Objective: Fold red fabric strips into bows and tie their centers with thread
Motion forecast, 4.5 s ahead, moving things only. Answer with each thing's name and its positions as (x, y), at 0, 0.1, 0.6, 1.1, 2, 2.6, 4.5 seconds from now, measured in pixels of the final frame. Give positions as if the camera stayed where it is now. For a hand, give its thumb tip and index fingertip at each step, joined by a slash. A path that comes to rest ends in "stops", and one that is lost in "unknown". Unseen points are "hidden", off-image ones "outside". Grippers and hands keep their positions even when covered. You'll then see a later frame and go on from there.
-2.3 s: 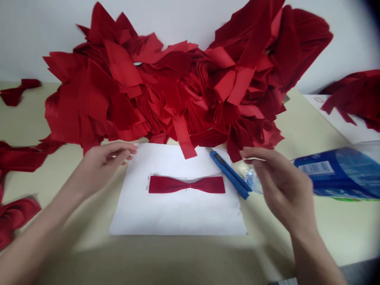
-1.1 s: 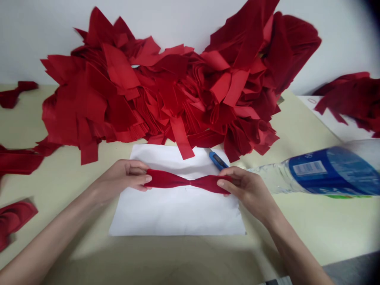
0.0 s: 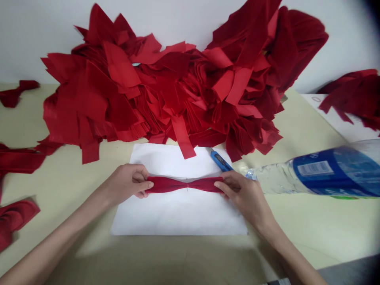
left hand: (156, 182)/(146, 184) (156, 182)/(147, 184) (153, 182)/(145, 186) (154, 182)/(146, 186) (170, 200)/(183, 189) (168, 209)/(183, 192) unknown
right hand: (215, 181)/(219, 180) (216, 181)/(220, 179) (217, 181)/(219, 178) (218, 180)/(221, 178) (196, 186)/(190, 185) (223, 172)/(216, 168) (228, 177)/(219, 169)

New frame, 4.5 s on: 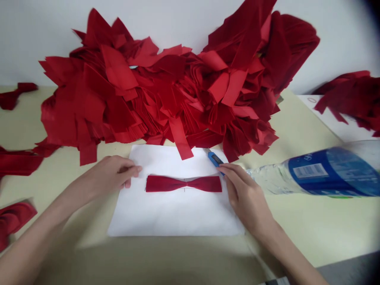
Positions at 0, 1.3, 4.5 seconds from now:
red fabric bow: (185, 184) (183, 174) hidden
right hand: (225, 177)/(216, 169) (223, 172)/(225, 180) (230, 217)/(215, 215)

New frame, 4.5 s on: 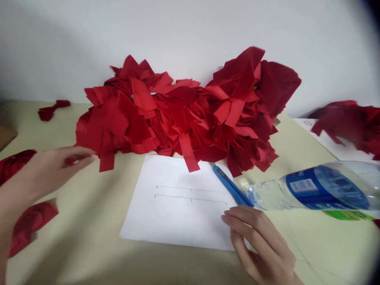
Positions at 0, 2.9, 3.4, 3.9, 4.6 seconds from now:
green tea bottle: (347, 215) (347, 215) (315, 207) (288, 201) (237, 220)

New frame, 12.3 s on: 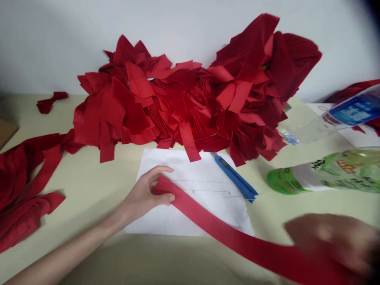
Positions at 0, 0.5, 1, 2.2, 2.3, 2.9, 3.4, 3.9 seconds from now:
long red fabric strip: (229, 236) (201, 219) (201, 220) (201, 227) (201, 242) (197, 210) (199, 212) (202, 209)
left hand: (175, 196)/(174, 173) (195, 227)/(198, 222) (189, 210)/(197, 221) (186, 221)/(202, 218) (177, 224)/(190, 226) (156, 201)/(162, 196) (158, 206)/(164, 198) (160, 205)/(166, 195)

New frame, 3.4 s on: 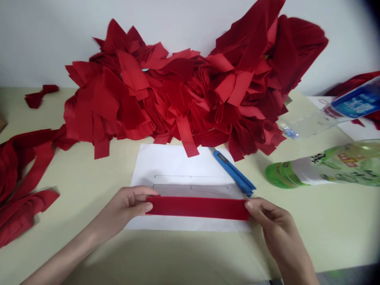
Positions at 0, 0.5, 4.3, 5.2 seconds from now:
right hand: (246, 202)/(245, 210) (243, 197)/(244, 206) (273, 200)/(277, 201) (274, 200)/(278, 199)

